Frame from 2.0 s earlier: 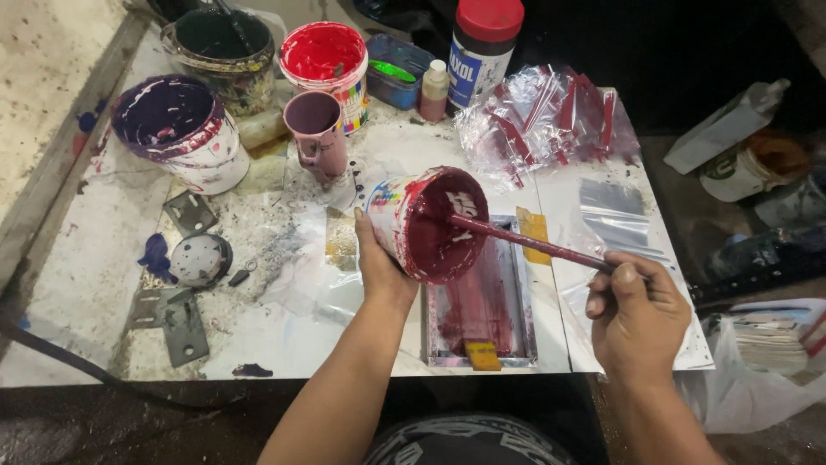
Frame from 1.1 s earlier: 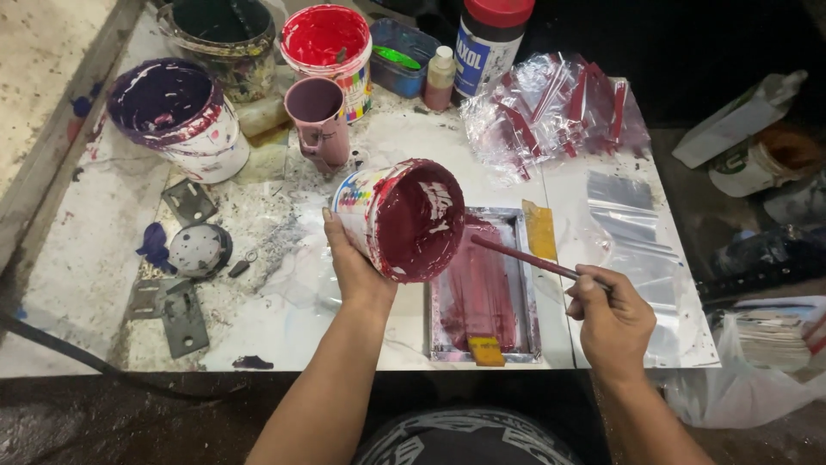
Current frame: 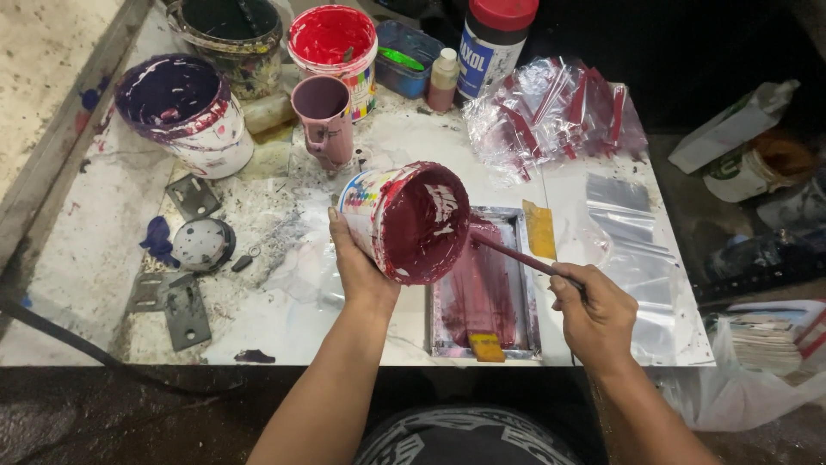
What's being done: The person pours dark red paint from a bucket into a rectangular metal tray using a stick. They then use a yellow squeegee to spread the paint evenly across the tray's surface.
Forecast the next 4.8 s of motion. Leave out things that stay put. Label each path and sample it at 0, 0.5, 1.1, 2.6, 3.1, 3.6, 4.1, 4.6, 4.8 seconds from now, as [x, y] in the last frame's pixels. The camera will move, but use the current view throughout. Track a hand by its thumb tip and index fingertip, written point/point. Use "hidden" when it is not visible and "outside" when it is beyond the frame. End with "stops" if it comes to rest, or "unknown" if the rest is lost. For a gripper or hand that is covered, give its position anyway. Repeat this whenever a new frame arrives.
dark red paint bucket: [407, 222] [401, 210] [398, 210] [404, 215] [402, 217] [402, 218] [400, 215] [436, 210] [428, 208]
paint-covered stick: [527, 261] [528, 263] [527, 266] [528, 261] [528, 254] [527, 255] [552, 248] [485, 254] [479, 259]
left hand: [333, 205]/[361, 195] [326, 194]/[355, 181] [323, 198]/[354, 182] [328, 199]/[357, 185] [326, 201]/[357, 187] [327, 202]/[358, 188] [326, 200]/[354, 189] [359, 192]/[392, 182] [350, 192]/[388, 179]
right hand: [560, 274]/[555, 269] [561, 275]/[557, 270] [560, 277]/[557, 273] [557, 273]/[552, 268] [562, 269]/[556, 265] [557, 268]/[552, 265] [595, 269]/[592, 259] [508, 271]/[500, 256] [530, 292]/[539, 235]

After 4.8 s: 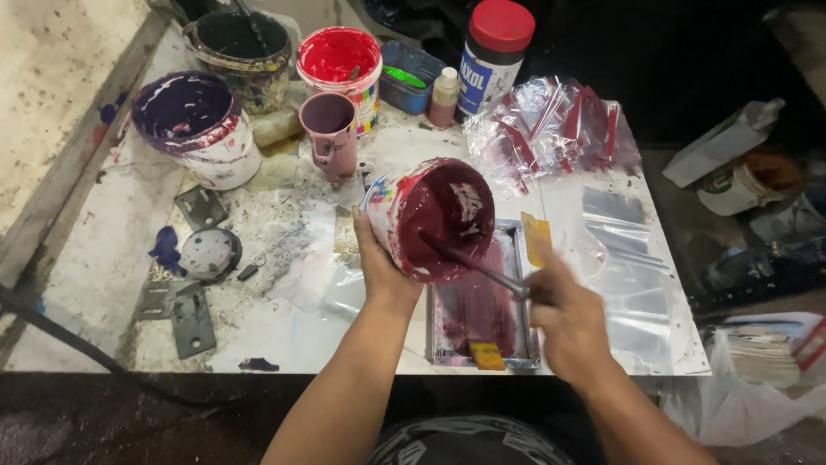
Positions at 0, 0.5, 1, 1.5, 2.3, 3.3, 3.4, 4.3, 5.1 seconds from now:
dark red paint bucket: [431, 220] [452, 198] [452, 146] [457, 156] stops
yellow squeegee: [487, 355] [487, 355] [487, 355] [487, 355] [486, 354] [483, 353] [481, 351] [485, 338] [493, 311]
left hand: [355, 203]/[392, 191] [382, 188]/[417, 187] [400, 155]/[403, 163] [406, 171]/[410, 176] [378, 333]/[361, 301] [483, 372]/[437, 283] [478, 372]/[438, 287] [477, 363]/[438, 291] [477, 364]/[441, 286]
right hand: [530, 300]/[537, 245] [478, 245]/[476, 227] [491, 189]/[481, 158] [498, 195]/[488, 167] [489, 370]/[491, 340] [485, 366]/[484, 355] [486, 365]/[485, 354] [484, 342]/[492, 339] [496, 314]/[500, 308]

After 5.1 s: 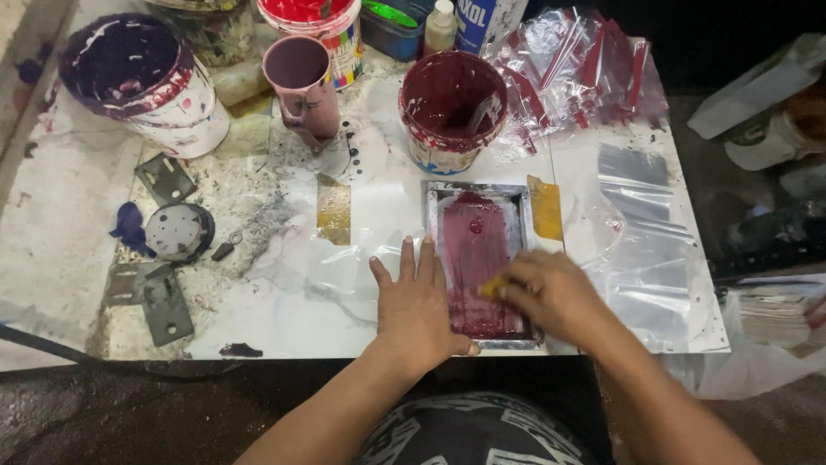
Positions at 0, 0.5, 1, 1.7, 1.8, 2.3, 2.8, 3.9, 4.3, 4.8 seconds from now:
yellow squeegee: [494, 288] [482, 209] [478, 210] [476, 243] [476, 260] [480, 303] [480, 308] [478, 293] [483, 296] [476, 212]
right hand: [498, 292]/[501, 285] [487, 214]/[490, 208] [485, 212]/[488, 210] [479, 244]/[492, 251] [480, 258]/[493, 266] [490, 308]/[489, 308] [490, 316]/[488, 313] [488, 299]/[491, 302] [491, 302]/[495, 299] [479, 215]/[482, 213]

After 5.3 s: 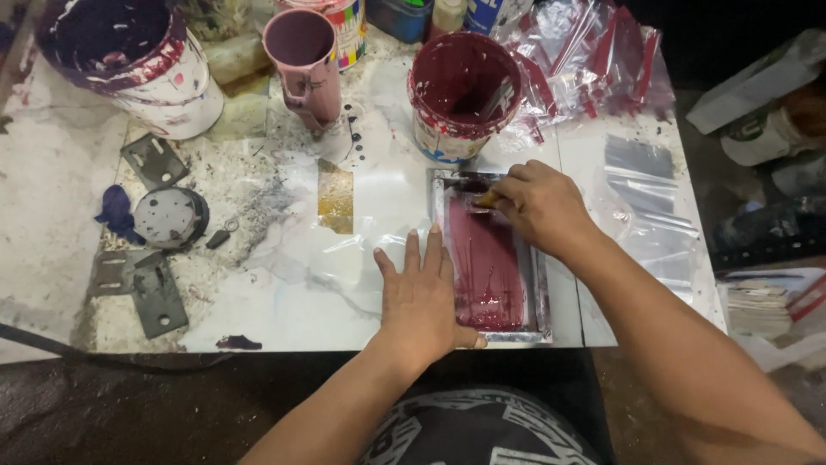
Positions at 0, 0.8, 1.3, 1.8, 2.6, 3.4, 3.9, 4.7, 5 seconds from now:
yellow squeegee: [489, 199] [485, 301] [489, 207] [483, 202] [487, 318] [498, 328] stops
left hand: [482, 344]/[443, 254] [480, 343]/[445, 253] [482, 343]/[445, 254] [482, 343]/[444, 255] [486, 345]/[448, 246] [443, 253]/[434, 235] [449, 249]/[431, 259] [442, 256]/[430, 264] [439, 259]/[428, 259]
right hand: [496, 202]/[496, 197] [496, 306]/[505, 313] [492, 207]/[494, 203] [488, 205]/[491, 200] [502, 325]/[491, 315] [569, 273]/[565, 264] [557, 253]/[562, 261] stops

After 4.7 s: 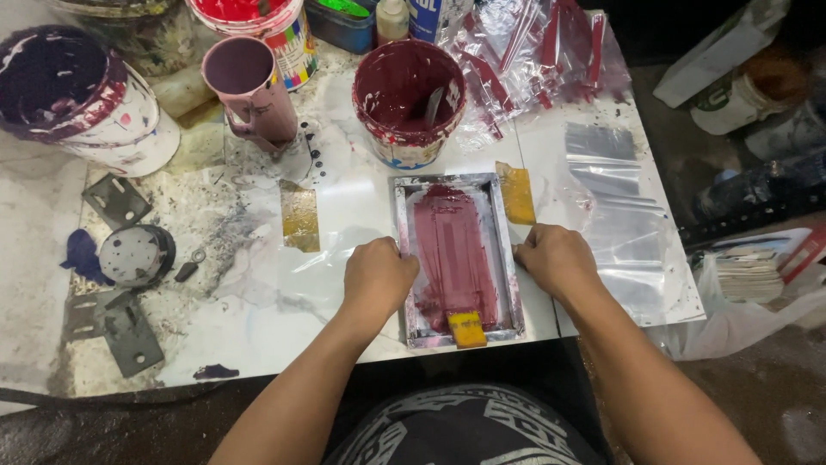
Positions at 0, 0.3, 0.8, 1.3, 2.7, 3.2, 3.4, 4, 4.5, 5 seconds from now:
rectangular metal tray frame: [456, 260] [456, 259] [457, 260] [457, 256] [385, 273] [393, 273] stops
left hand: [406, 265]/[398, 272] [405, 267]/[395, 268] [405, 266]/[395, 263] [403, 265]/[395, 263] [335, 281]/[325, 283] [335, 281]/[329, 291] [336, 281]/[329, 289] [338, 278]/[331, 292] stops
right hand: [523, 248]/[530, 253] [522, 249]/[529, 256] [524, 249]/[528, 256] [523, 248]/[527, 255] [524, 263]/[525, 251] [471, 349]/[460, 334] [469, 349]/[458, 332] [466, 351]/[460, 328] stops

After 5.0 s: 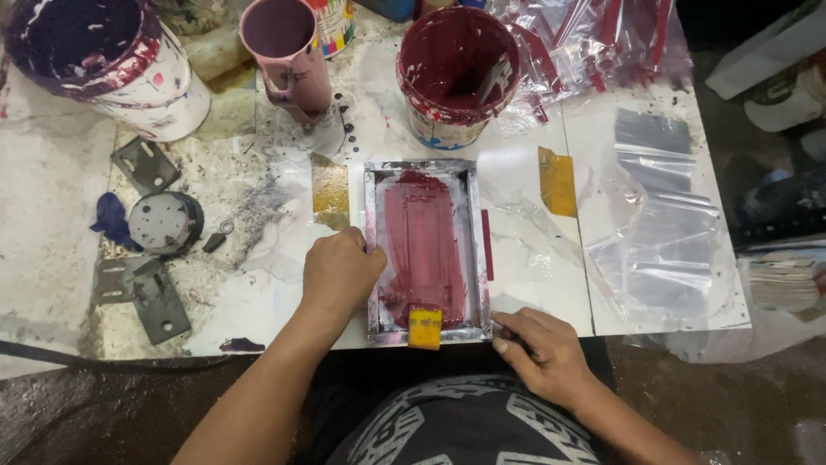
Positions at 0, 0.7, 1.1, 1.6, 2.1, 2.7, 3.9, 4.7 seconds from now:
right hand: [497, 340]/[493, 314] [498, 341]/[494, 315] [498, 342]/[492, 315] [498, 343]/[493, 315] [537, 291]/[537, 267] [540, 244]/[550, 238] [545, 240]/[557, 214] [562, 244]/[578, 213]

